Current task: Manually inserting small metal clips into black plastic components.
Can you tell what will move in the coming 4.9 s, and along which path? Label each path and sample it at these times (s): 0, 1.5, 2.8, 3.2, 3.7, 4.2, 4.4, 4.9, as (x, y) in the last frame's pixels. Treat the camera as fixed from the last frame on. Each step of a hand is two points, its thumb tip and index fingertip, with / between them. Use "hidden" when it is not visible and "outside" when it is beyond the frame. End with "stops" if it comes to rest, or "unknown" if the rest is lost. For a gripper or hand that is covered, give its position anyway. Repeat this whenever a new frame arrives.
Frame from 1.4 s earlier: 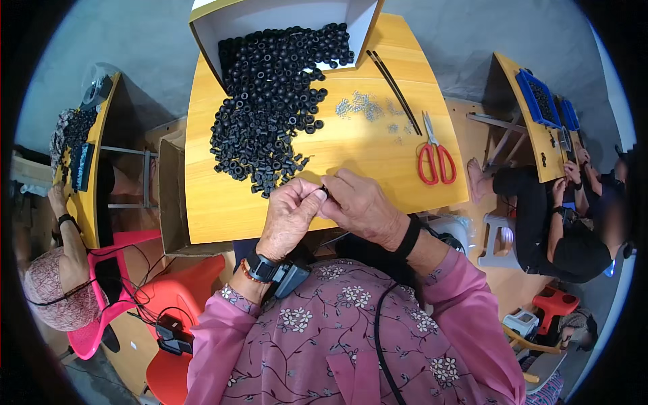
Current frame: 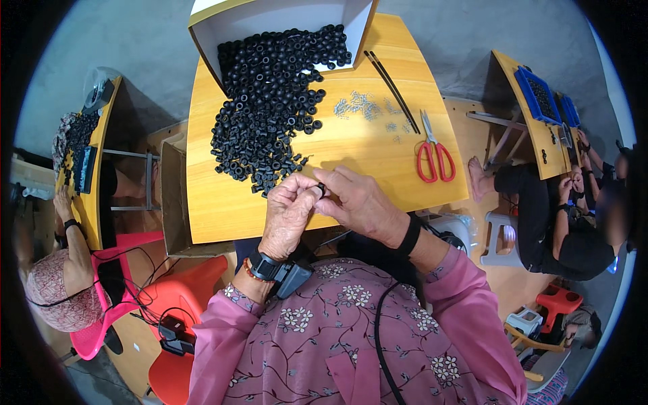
right hand: (318, 206)/(319, 180) (328, 198)/(331, 190) (333, 188)/(326, 182) (332, 187)/(329, 184) (331, 186)/(332, 185) (331, 186)/(335, 188) (331, 188)/(335, 188) (330, 187)/(332, 181)

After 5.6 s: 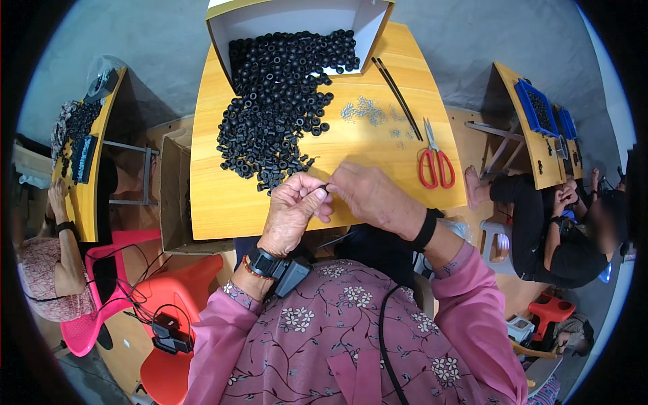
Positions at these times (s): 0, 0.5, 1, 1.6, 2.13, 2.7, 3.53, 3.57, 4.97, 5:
right hand: (338, 195)/(340, 188) (341, 200)/(342, 192) (337, 202)/(336, 189) (322, 205)/(333, 190) (326, 201)/(336, 189) (327, 202)/(336, 196) (327, 206)/(331, 192) (328, 205)/(332, 193) (327, 199)/(337, 191) (326, 199)/(337, 191)

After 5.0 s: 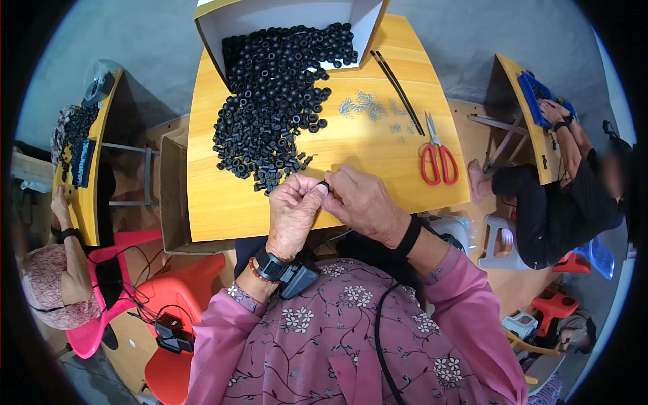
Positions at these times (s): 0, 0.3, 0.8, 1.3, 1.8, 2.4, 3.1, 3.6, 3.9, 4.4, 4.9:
right hand: (325, 198)/(336, 189) (323, 198)/(336, 191) (328, 197)/(339, 190) (326, 202)/(334, 194) (325, 201)/(332, 190) (324, 198)/(332, 184) (325, 194)/(322, 174) (333, 185)/(330, 183) (331, 184)/(327, 183) (332, 183)/(322, 172) (333, 183)/(326, 174)

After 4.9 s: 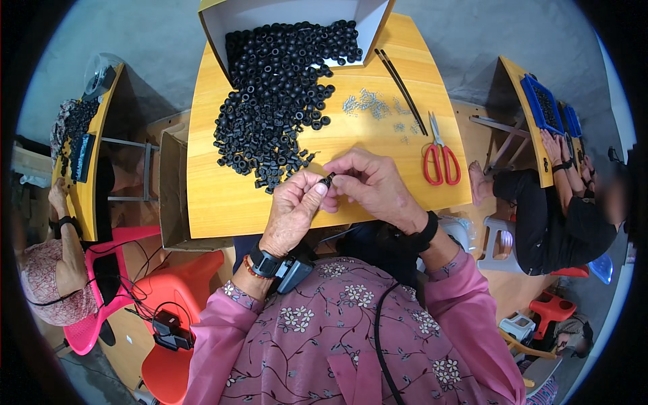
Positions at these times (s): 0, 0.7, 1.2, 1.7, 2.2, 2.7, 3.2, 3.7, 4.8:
black round plastic cap: (325, 182) (325, 183) (324, 185) (325, 185) (324, 187) (325, 184) (330, 188) (330, 188) (330, 210)
left hand: (323, 184)/(328, 186) (322, 183)/(328, 188) (323, 184)/(331, 186) (322, 185)/(328, 186) (323, 187)/(327, 183) (320, 186)/(324, 187) (322, 185)/(327, 186) (326, 188)/(328, 191) (326, 213)/(325, 211)
right hand: (336, 181)/(328, 172) (335, 180)/(330, 176) (335, 186)/(323, 182) (332, 184)/(323, 177) (332, 185)/(319, 177) (336, 191)/(323, 168) (328, 200)/(339, 188) (333, 198)/(343, 188) (350, 200)/(346, 182)

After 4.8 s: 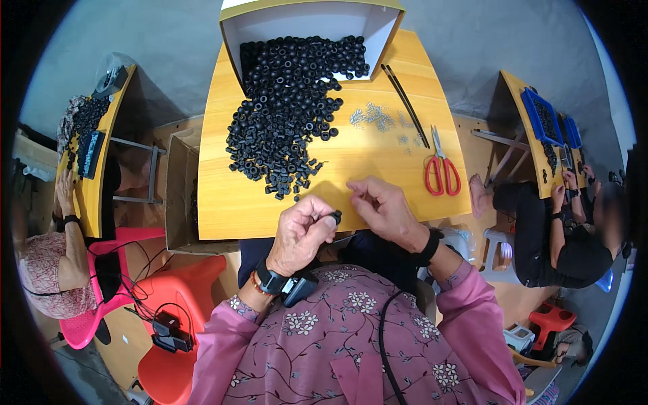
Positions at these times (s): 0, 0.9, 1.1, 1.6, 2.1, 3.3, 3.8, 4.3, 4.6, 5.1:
black round plastic cap: (333, 132) (333, 132) (333, 132) (337, 144) hidden (338, 193) (341, 198) (340, 195) (341, 197) (346, 204)
left hand: (332, 219)/(330, 218) (167, 212)/(164, 208) (164, 211)/(159, 206) (252, 197)/(255, 187) (340, 204)/(338, 199) (338, 196)/(338, 189) (343, 201)/(341, 195) (339, 197)/(341, 191) (340, 199)/(343, 191) (346, 208)/(348, 201)
right hand: (354, 207)/(351, 191) (333, 134)/(327, 127) (347, 128)/(343, 122) (343, 148)/(346, 141) (352, 214)/(349, 204) (358, 194)/(358, 187) (358, 207)/(357, 196) (359, 199)/(351, 189) (354, 203)/(345, 196) (326, 170)/(320, 164)

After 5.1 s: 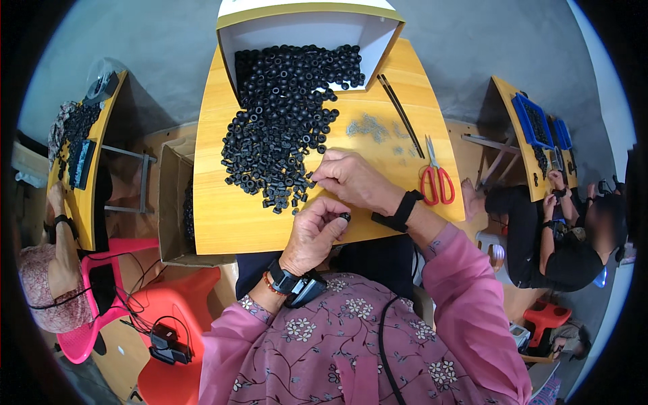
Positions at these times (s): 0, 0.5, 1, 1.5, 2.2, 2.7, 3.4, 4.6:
small black plastic insert: (312, 183) (348, 183) (355, 197) (347, 201) (346, 203) (345, 204) hidden hidden
left hand: (344, 220)/(345, 213) (339, 215)/(341, 208) (334, 210)/(334, 205) (335, 210)/(336, 203) (339, 210)/(338, 203) stops
right hand: (323, 182)/(317, 176) (351, 187)/(344, 178) (359, 196)/(352, 189) (352, 201)/(347, 196) (351, 203)/(345, 198) (349, 206)/(346, 201) (352, 210)/(345, 203) (343, 223)/(352, 208)

